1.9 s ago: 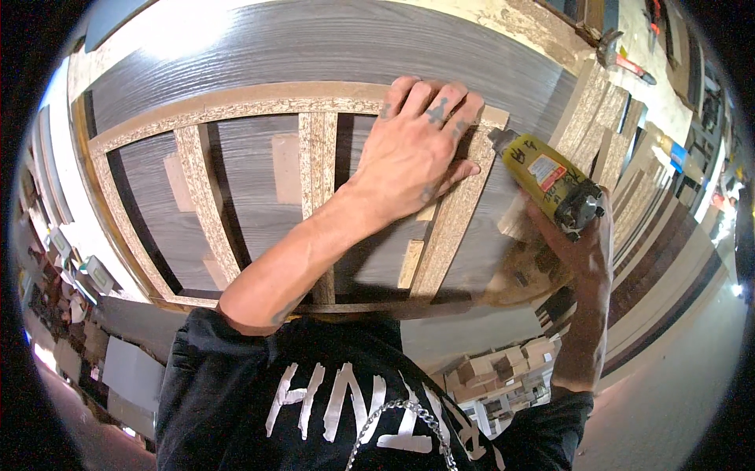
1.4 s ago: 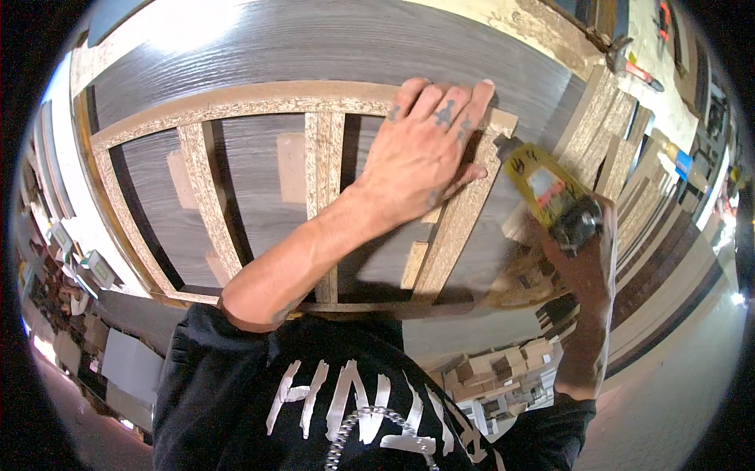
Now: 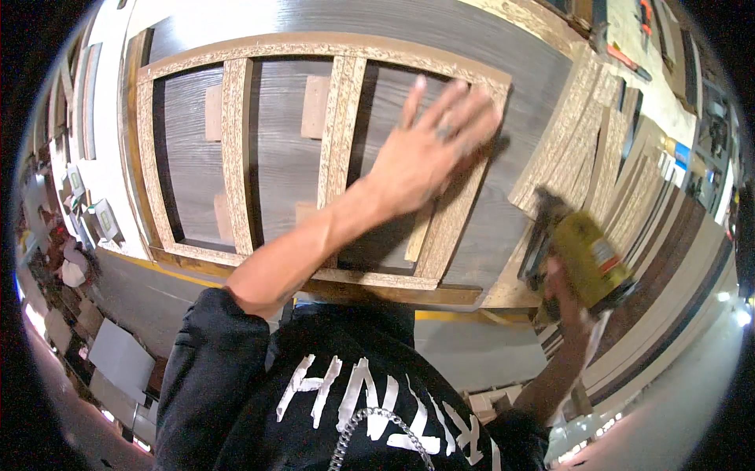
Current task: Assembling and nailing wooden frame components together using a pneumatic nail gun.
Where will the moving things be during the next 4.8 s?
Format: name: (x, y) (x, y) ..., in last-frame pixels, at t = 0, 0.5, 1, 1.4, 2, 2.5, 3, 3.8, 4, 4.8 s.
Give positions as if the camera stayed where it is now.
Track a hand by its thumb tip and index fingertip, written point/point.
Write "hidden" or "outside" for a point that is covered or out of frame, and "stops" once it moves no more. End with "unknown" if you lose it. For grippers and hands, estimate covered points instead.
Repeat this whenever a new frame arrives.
yellow pneumatic nail gun: (583, 257) (492, 257) (492, 257) (492, 257) (492, 257) (492, 257) (492, 257) (492, 257) (492, 257) (494, 249)
left hand: (435, 153)/(495, 112) (388, 252)/(433, 233) (405, 256)/(438, 238) (414, 261)/(439, 238) unknown
right hand: (550, 272)/(569, 246) (472, 288)/(493, 273) (425, 279)/(435, 262) (427, 279)/(438, 261) (428, 282)/(441, 263) (430, 282)/(441, 264) (425, 286)/(437, 265) (430, 280)/(440, 263) (428, 280)/(438, 262) (490, 264)/(529, 232)

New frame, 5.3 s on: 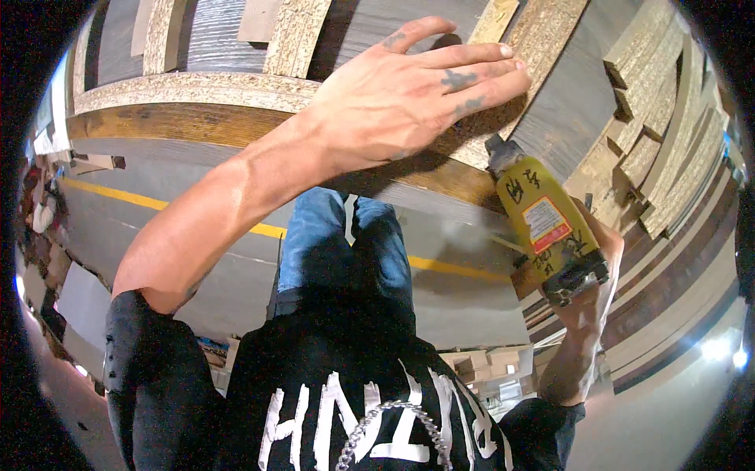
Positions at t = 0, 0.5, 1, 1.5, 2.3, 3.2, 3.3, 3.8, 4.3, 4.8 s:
yellow pneumatic nail gun: (543, 218) (534, 214) (528, 215) (576, 223) hidden hidden hidden hidden (599, 144) (599, 144)
left hand: (456, 105)/(523, 81) (463, 103)/(517, 58) (462, 104)/(524, 69) (447, 107)/(515, 72) (221, 103)/(220, 69) (208, 78)/(187, 22) outside unknown
right hand: (530, 246)/(547, 200) (525, 246)/(536, 196) (519, 249)/(533, 193) (546, 245)/(556, 206) unknown

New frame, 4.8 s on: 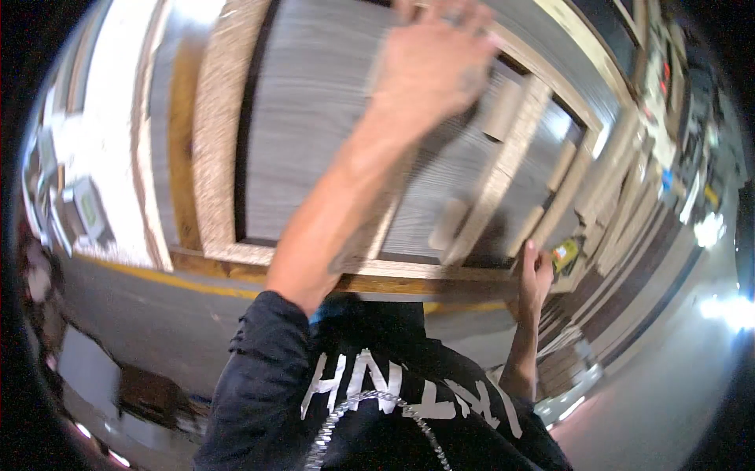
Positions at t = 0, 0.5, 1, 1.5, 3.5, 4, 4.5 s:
yellow pneumatic nail gun: (564, 256) (564, 256) (564, 256) (564, 256) (571, 297) (621, 201) hidden
left hand: (486, 45)/(485, 8) (468, 30)/outside (488, 33)/(469, 5) (505, 43)/(479, 7) (494, 66)/(481, 25) (504, 64)/(492, 25) (492, 48)/(484, 19)
right hand: (529, 244)/(529, 254) (548, 276)/(569, 266) (507, 195)/(495, 175) (509, 172)/(501, 150) (573, 302)/(575, 284) (607, 212)/(607, 192) (717, 334)/(729, 285)

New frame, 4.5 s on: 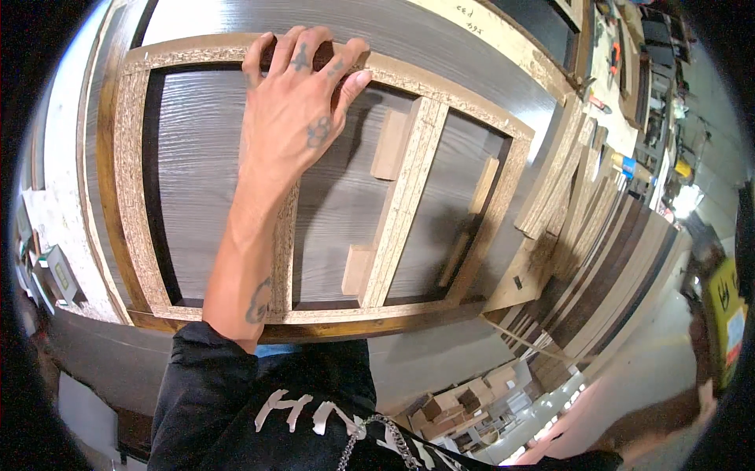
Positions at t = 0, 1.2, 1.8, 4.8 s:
yellow pneumatic nail gun: (725, 324) (522, 133) (514, 127) (398, 352)
right hand: (693, 352)/(708, 288) (505, 170)/(514, 142) (497, 168)/(507, 132) (407, 364)/(407, 326)

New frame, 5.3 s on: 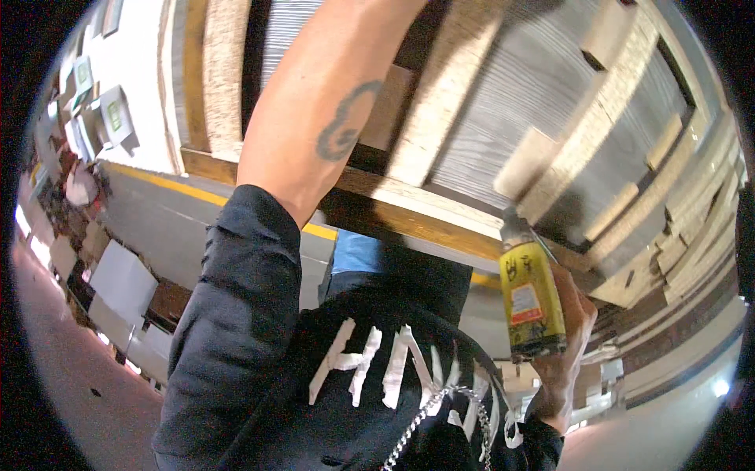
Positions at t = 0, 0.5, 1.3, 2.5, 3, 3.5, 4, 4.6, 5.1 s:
yellow pneumatic nail gun: (530, 292) (461, 284) (489, 231) (613, 32) hidden hidden hidden hidden (645, 1)
right hand: (511, 309)/(539, 254) (466, 294)/(488, 237) (478, 261)/(501, 194) (589, 71)/(606, 41) unknown

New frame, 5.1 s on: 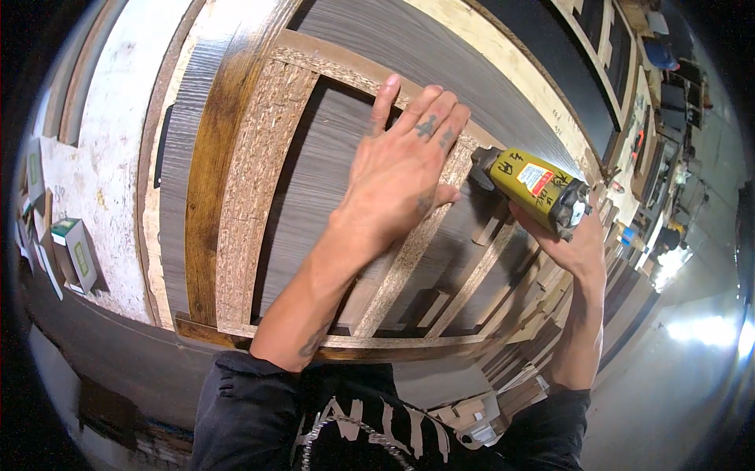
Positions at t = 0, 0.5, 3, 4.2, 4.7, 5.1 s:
yellow pneumatic nail gun: (532, 186) (530, 182) (382, 374) (468, 264) (432, 280) (265, 351)
left hand: (460, 190)/(460, 106) (458, 188)/(461, 107) (459, 176)/(472, 100) (381, 140)/(404, 68) (274, 167)/(364, 62) (286, 166)/(381, 65)
right hand: (515, 221)/(538, 193) (521, 225)/(536, 194) (390, 387)/(397, 352) (446, 295)/(480, 263) (421, 308)/(434, 287) (267, 371)/(278, 355)

